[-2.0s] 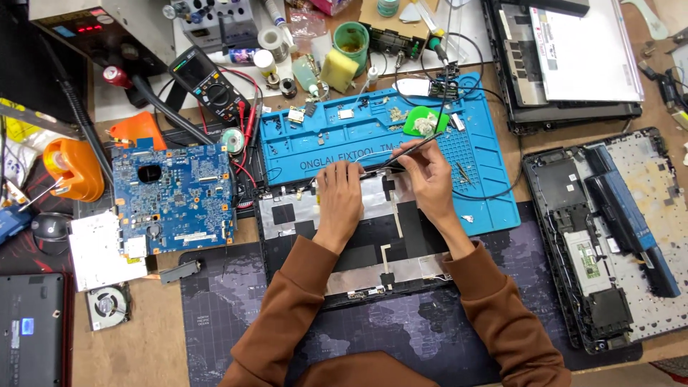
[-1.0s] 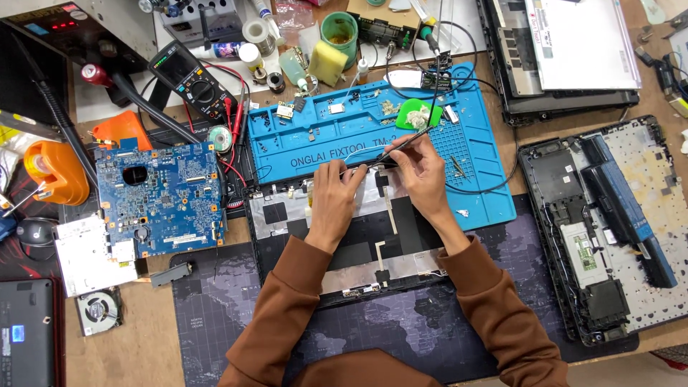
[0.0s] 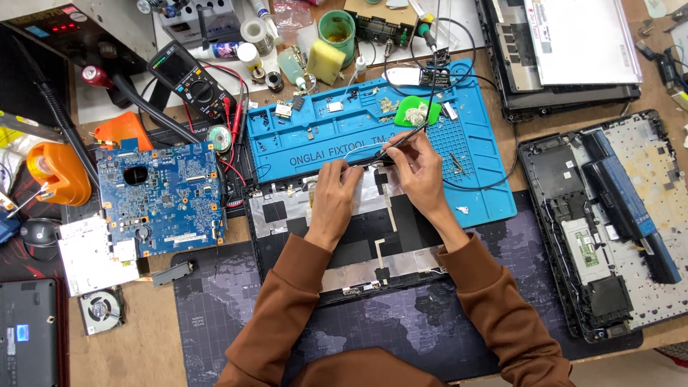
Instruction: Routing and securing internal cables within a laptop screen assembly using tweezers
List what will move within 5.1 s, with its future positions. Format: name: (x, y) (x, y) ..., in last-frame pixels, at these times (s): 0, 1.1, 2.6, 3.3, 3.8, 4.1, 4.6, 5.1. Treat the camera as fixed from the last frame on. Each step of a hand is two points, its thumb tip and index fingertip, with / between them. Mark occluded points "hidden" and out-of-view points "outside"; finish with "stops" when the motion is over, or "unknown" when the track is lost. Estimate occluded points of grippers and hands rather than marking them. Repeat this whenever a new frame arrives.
black metal tweezers: (400, 142) (399, 141) (397, 147) (395, 148) (395, 147) (396, 148) (395, 148) (376, 153)
thin black and white cable bundle: (364, 162) (364, 162) (350, 169) (352, 169) (357, 168) (360, 167) (358, 168) (337, 171)
left hand: (350, 171)/(359, 175) (350, 168)/(361, 168) (310, 167)/(318, 161) (325, 179)/(336, 178) (343, 180)/(346, 181) (349, 186)/(349, 168) (342, 194)/(346, 169) (280, 193)/(282, 184)
right hand: (390, 147)/(390, 141) (388, 148)/(386, 140) (385, 154)/(382, 149) (383, 155)/(381, 150) (383, 154)/(380, 149) (383, 156)/(381, 149) (383, 156)/(382, 150) (365, 165)/(358, 157)

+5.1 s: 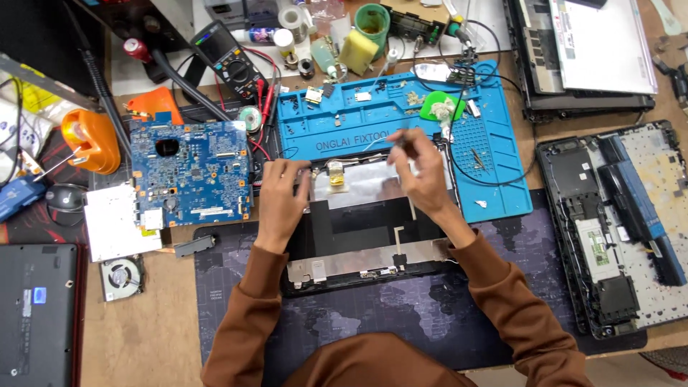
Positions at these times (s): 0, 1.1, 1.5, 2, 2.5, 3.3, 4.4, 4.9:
black metal tweezers: (405, 140) (329, 166) stops
right hand: (394, 151)/(387, 142) (322, 167)/(324, 165) (323, 167)/(323, 166) (323, 168)/(323, 167) stops

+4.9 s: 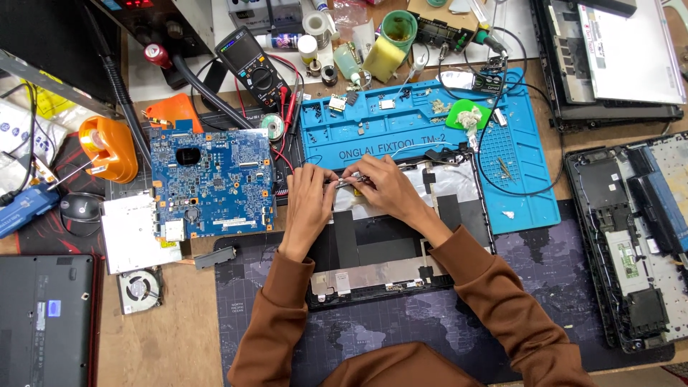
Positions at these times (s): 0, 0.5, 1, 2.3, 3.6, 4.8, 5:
left hand: (337, 183)/(333, 183) (338, 185)/(335, 183) (338, 183)/(336, 184) (318, 182)/(326, 179) (324, 189)/(332, 183) stops

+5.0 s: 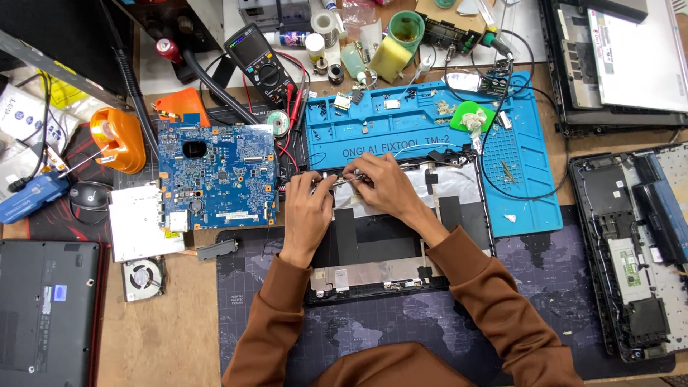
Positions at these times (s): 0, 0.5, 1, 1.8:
black metal tweezers: (353, 178) (353, 179) (354, 178) (370, 166)
thin black and white cable bundle: (400, 162) (402, 163) (402, 162) (415, 161)
left hand: (323, 188)/(333, 181) (337, 191)/(333, 185) (341, 195)/(341, 193) (338, 182)/(341, 173)
right hand: (347, 179)/(347, 174) (348, 179)/(346, 174) (349, 180)/(349, 174) (370, 166)/(362, 160)

